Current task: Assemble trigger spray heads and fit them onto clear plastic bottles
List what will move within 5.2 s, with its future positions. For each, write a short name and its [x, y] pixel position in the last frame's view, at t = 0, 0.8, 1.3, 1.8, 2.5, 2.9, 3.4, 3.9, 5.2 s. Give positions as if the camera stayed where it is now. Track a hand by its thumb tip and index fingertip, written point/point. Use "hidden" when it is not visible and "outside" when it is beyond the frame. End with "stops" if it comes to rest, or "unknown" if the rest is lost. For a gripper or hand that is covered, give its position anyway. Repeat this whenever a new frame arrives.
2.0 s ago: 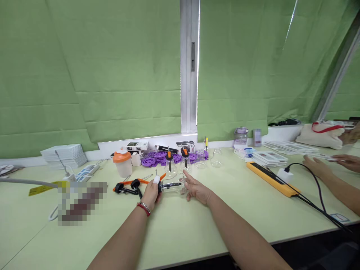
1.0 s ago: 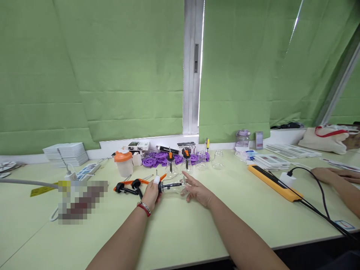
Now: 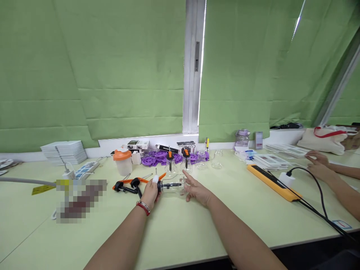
black and orange trigger spray head: [161, 185] [162, 184] [165, 177] [173, 169] [181, 161] stops
clear plastic bottle: [175, 185] [177, 185] [178, 191] [180, 182] [181, 173] stops
black and orange trigger spray head: [136, 184] [136, 184] [136, 184] [136, 184] [143, 188] [154, 190] [157, 192] [155, 183] [165, 185]
clear plastic bottle: [201, 160] [201, 160] [201, 160] [201, 160] [201, 160] [201, 160] [200, 161] [203, 164] [178, 183]
left hand: [157, 175]/[161, 184] [158, 175]/[159, 182] [171, 183]/[166, 179] [162, 184]/[162, 174] [143, 184]/[141, 177] [156, 187]/[152, 182] [158, 201]/[161, 185] [160, 190]/[159, 184] [168, 180]/[170, 180]

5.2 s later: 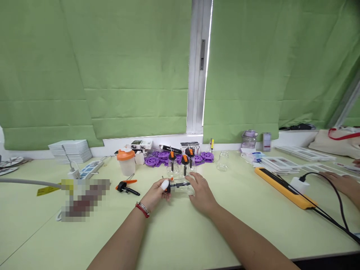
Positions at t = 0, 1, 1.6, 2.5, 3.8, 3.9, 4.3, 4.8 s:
left hand: [171, 182]/[173, 181] [165, 178]/[166, 190] [168, 178]/[168, 188] [166, 178]/[169, 189] [168, 177]/[169, 186] [167, 177]/[169, 186] stops
right hand: [194, 194]/[185, 178] [188, 196]/[181, 183] [188, 183]/[187, 178] [189, 199]/[187, 175] [192, 180]/[186, 185] [193, 179]/[186, 187] [192, 180]/[186, 181] [189, 186]/[187, 177]

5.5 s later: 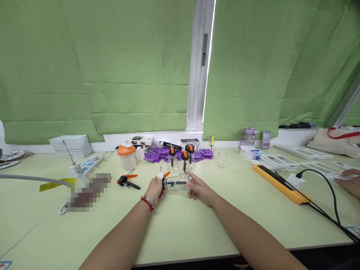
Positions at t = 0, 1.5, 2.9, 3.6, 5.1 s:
black and orange trigger spray head: [165, 183] [165, 183] [167, 182] [166, 183] [198, 154]
clear plastic bottle: [179, 184] [179, 184] [181, 184] [180, 184] [198, 165]
black and orange trigger spray head: [123, 181] [123, 181] [123, 181] [123, 181] [157, 182]
left hand: [162, 172]/[167, 182] [162, 172]/[167, 182] [163, 172]/[167, 180] [163, 172]/[166, 180] [157, 179]/[155, 177]
right hand: [188, 182]/[186, 172] [188, 179]/[184, 175] [191, 173]/[186, 184] [190, 175]/[186, 171] [198, 167]/[202, 160]

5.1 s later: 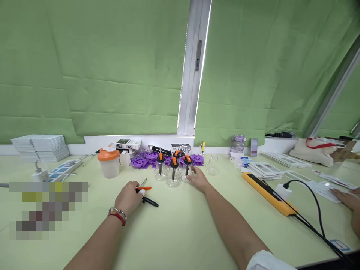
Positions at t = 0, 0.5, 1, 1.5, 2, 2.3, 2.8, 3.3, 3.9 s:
black and orange trigger spray head: [141, 194] [141, 196] [142, 197] [140, 192] [143, 196] [148, 198] [151, 200] [150, 200] [148, 204]
clear plastic bottle: [213, 165] [212, 164] [217, 168] [184, 184] [179, 197] [171, 201] [169, 202] [169, 203] [165, 207]
left hand: [141, 190]/[139, 187] [140, 191]/[142, 188] [144, 208]/[147, 193] [145, 201]/[146, 189] [148, 205]/[148, 189] [155, 208]/[154, 191] [158, 209]/[158, 193] [157, 208]/[158, 195] [150, 190]/[153, 195]
right hand: [188, 175]/[192, 168] [205, 170]/[219, 165] [211, 172]/[226, 167] [193, 191]/[187, 170] [194, 205]/[181, 181] [190, 208]/[177, 185] [185, 209]/[174, 185] [182, 210]/[175, 185] [177, 216]/[170, 193]

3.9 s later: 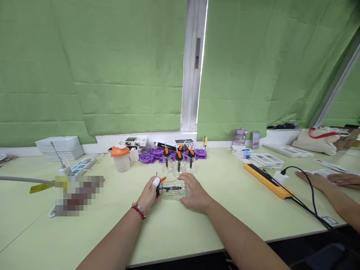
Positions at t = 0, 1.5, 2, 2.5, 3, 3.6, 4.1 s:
right hand: [184, 199]/[177, 180] [185, 177]/[179, 186] [184, 184]/[179, 186] [183, 186]/[180, 176] [183, 181]/[180, 175] [183, 184]/[180, 176] [183, 181]/[180, 175]

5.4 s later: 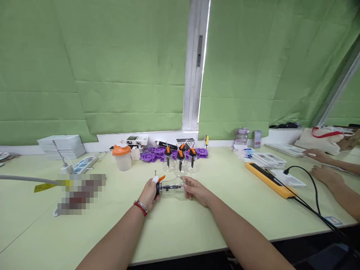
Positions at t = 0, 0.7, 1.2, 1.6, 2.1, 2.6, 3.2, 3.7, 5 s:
black and orange trigger spray head: [158, 187] [158, 187] [158, 187] [159, 187] [159, 187] [158, 187] [159, 187] [160, 186] [214, 157]
clear plastic bottle: [173, 188] [173, 188] [173, 189] [173, 188] [173, 188] [173, 187] [174, 189] [174, 188] [212, 168]
left hand: [158, 176]/[161, 181] [158, 176]/[161, 182] [158, 176]/[161, 182] [157, 176]/[161, 181] [157, 176]/[161, 181] [156, 175]/[160, 181] [157, 176]/[161, 182] [156, 176]/[161, 181] [165, 181]/[161, 178]
right hand: [183, 185]/[180, 178] [184, 180]/[179, 181] [183, 182]/[180, 187] [183, 187]/[181, 178] [183, 189]/[181, 177] [183, 190]/[181, 175] [182, 182]/[181, 186] [182, 180]/[186, 186] [206, 167]/[214, 161]

